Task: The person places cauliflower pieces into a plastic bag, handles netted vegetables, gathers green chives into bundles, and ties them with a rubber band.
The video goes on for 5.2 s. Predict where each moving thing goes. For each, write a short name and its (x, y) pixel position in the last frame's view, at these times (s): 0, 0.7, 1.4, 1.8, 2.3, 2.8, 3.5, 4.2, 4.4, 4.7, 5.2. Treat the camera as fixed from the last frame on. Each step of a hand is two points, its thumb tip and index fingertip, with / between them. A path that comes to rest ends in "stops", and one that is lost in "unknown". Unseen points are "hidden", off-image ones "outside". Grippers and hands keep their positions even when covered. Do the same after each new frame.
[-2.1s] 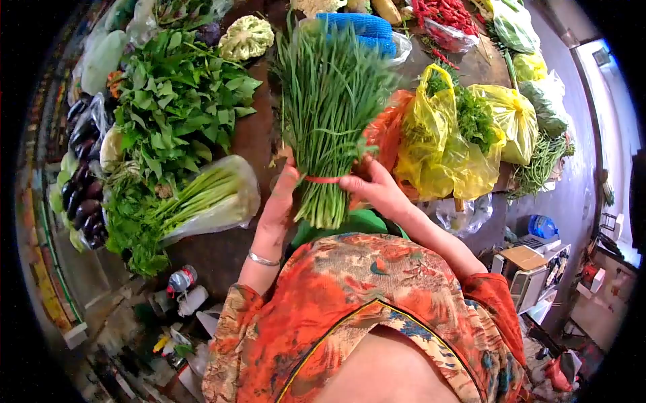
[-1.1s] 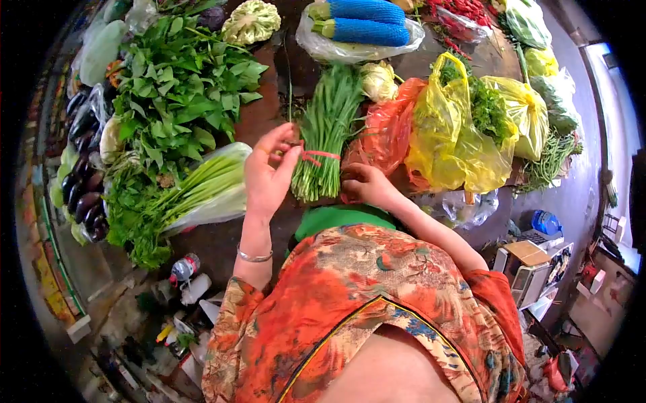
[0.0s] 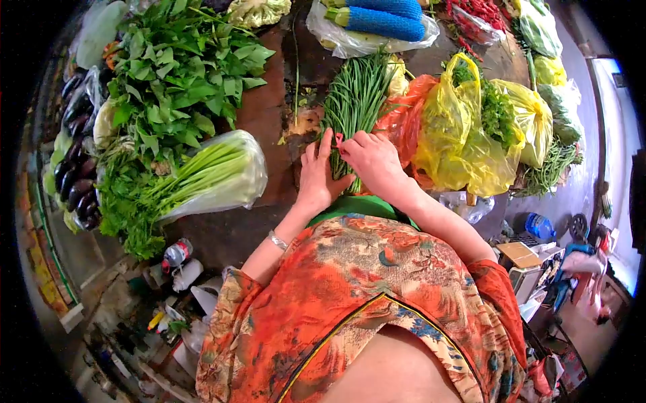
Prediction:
bunch of thin green chives: (355, 111) (358, 109) (364, 107) (364, 112) (357, 119) (352, 126) (342, 123) (358, 127) (353, 128) (359, 122) (358, 114)
red tie band: (338, 141) (336, 149) (334, 156) (346, 155) (348, 156) (315, 128) (292, 121) (311, 86) (315, 81) (321, 74) (321, 74)
left hand: (347, 179)/(327, 129) (347, 177)/(329, 130) (349, 173)/(335, 134) (344, 179)/(333, 130) (343, 177)/(325, 129) (310, 152)/(301, 125) (314, 133)/(316, 122) (323, 123)/(324, 99) (321, 120)/(320, 86) (338, 183)/(361, 110) (322, 151)/(346, 97)
right hand: (347, 160)/(346, 146) (352, 184)/(355, 182) (362, 161)/(361, 157) (367, 173)/(370, 164) (394, 174)/(379, 148) (369, 160)/(378, 146) (359, 149)/(364, 153) (333, 162)/(322, 167) (330, 164)/(324, 173) (332, 175)/(329, 177) (412, 163)/(404, 154)

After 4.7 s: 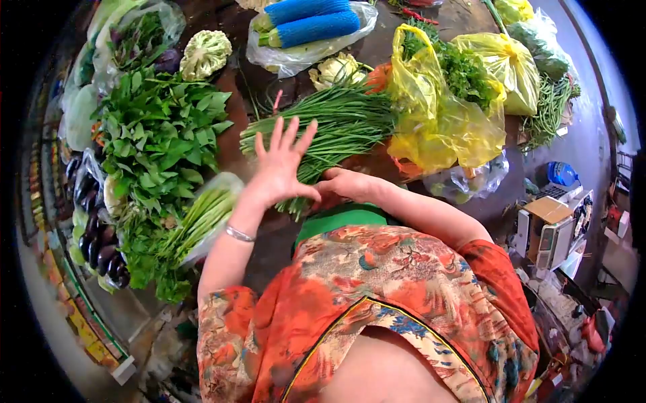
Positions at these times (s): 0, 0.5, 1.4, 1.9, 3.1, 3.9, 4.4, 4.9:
bunch of thin green chives: (321, 133) (318, 127) (323, 125) (308, 120) (315, 123) (307, 124) (315, 120) (313, 116)
red plastic bag: (380, 81) (380, 81) (380, 81) (433, 63) (422, 18) outside (421, 1) (573, 142)
pale cauliflower stem pieces: (337, 72) (337, 72) (337, 72) (337, 72) (349, 59) (239, 65) (236, 95) (236, 95)
left hand: (316, 197)/(313, 123) (298, 170)/(301, 113) (301, 172)/(303, 119) (306, 167)/(302, 118) (306, 167)/(301, 120) (310, 171)/(302, 120) stops
right hand: (313, 190)/(313, 192) (383, 156)/(374, 150) (366, 81)/(356, 59) (493, 4)/outside (366, 60)/(363, 54) (303, 25)/(295, 9) (469, 22)/(460, 10) (575, 138)/(577, 133)

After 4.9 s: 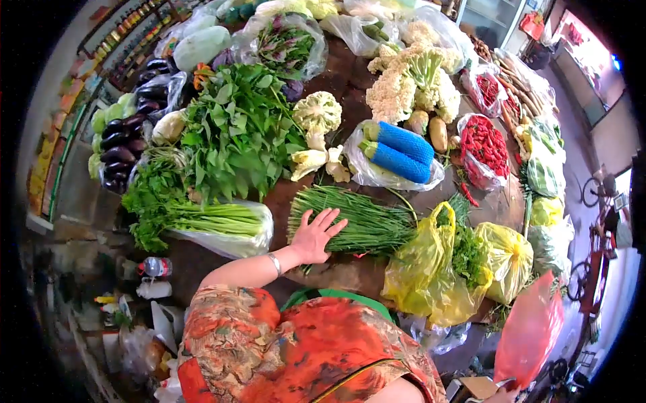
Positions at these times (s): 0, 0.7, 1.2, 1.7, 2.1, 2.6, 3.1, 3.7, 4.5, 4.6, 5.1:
red plastic bag: (529, 332) (463, 335) stops
clear bag of purple-green leaves: (283, 48) (283, 48) (283, 48) (284, 46) (291, 44) (312, 51) (321, 50) (320, 58) stops
open yellow plastic bag: (429, 277) (429, 277) (429, 277) (429, 277) (429, 277) (429, 277) (429, 277) (442, 283) (451, 287) (447, 284) (464, 285)
left hand: (328, 253)/(345, 220) (333, 202)/(348, 170) (309, 74)/(308, 46) (300, 73)/(304, 63) (317, 74)/(321, 69) (340, 94)/(347, 90) (337, 89)/(337, 72) (375, 212)/(394, 195) (435, 270)/(440, 263) (414, 260)/(415, 254) (453, 255)/(461, 242)
right hand: (532, 330)/(536, 327) (476, 300)/(495, 284) (394, 254)/(403, 237) (396, 261)/(400, 242) (399, 261)/(402, 243) (397, 258)/(402, 240) (395, 256)/(402, 237) (394, 254)/(405, 238) (436, 304)/(440, 293) (433, 301)/(435, 289) (443, 261)/(449, 247)

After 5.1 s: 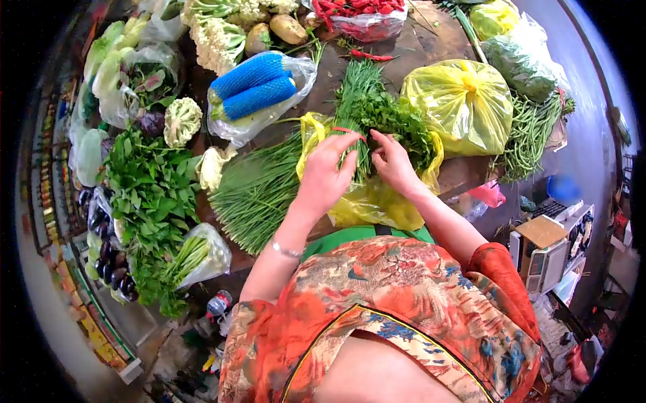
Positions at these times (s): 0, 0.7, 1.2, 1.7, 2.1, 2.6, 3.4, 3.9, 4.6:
bunch of broad green chives: (355, 111) (339, 109) (318, 64) (372, 101) (325, 48) (334, 137) (341, 145) (344, 146) (351, 153)
red tie band: (347, 132) (334, 142) (324, 128) (331, 135) (336, 139) (341, 143) (351, 168) (353, 170) (360, 183)
left hand: (353, 158)/(354, 137) (329, 145)/(314, 120) (299, 114)/(272, 79) (346, 140)/(326, 98) (342, 120)/(326, 88) (330, 159)/(353, 146) (358, 187)/(358, 161) (360, 187)/(361, 164) (359, 187)/(363, 169)
right hand: (376, 154)/(373, 133) (377, 152)/(377, 131) (347, 173)/(343, 87) (352, 133)/(354, 107) (339, 101)/(344, 66) (369, 182)/(361, 155) (370, 171)/(376, 169) (370, 173)/(376, 170) (403, 199)/(402, 201)

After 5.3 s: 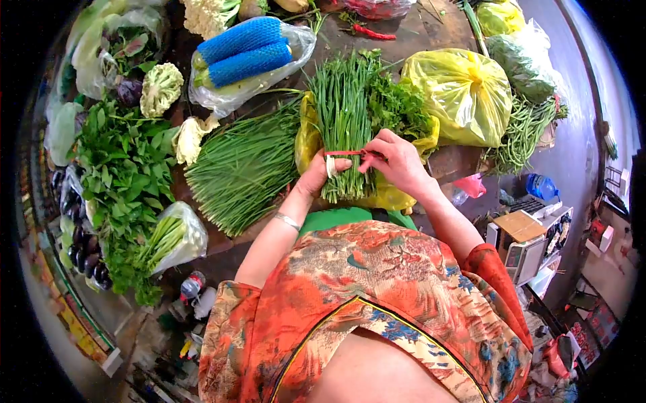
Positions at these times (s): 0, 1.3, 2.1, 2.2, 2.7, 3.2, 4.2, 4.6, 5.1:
bunch of broad green chives: (344, 126) (348, 134) (348, 135) (350, 134) (338, 123) (340, 138) (341, 143) (359, 139) (291, 147)
red tie band: (346, 153) (286, 149) (297, 144) (307, 138) (293, 178) (292, 190) (288, 202) (349, 204) (304, 214)
left hand: (351, 163)/(357, 145) (315, 144)/(337, 149) (317, 147)/(331, 145) (321, 161)/(332, 146) (329, 176)/(343, 169) (299, 187)/(310, 178) (289, 187)/(314, 172) (362, 212)/(344, 161) (316, 216)/(301, 171)
right hand: (374, 154)/(371, 149) (398, 156)/(396, 131) (389, 172)/(385, 155) (386, 158)/(383, 152) (366, 187)/(376, 139) (368, 188)/(372, 149) (367, 196)/(379, 155) (372, 197)/(386, 163) (308, 239)/(320, 169)

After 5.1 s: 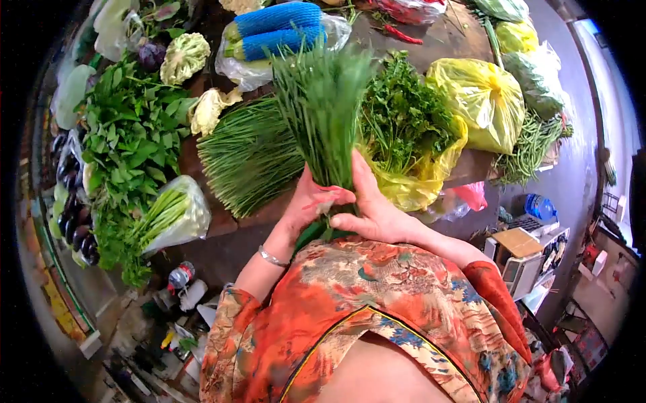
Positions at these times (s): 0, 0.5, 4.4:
bunch of broad green chives: (325, 121) (313, 142) (347, 117)
red tie band: (328, 193) (275, 181) (298, 151)
left hand: (342, 195)/(328, 150) (312, 179)/(333, 159) (341, 159)/(356, 146)
right hand: (333, 218)/(353, 146) (340, 225)/(349, 146) (421, 191)/(429, 175)

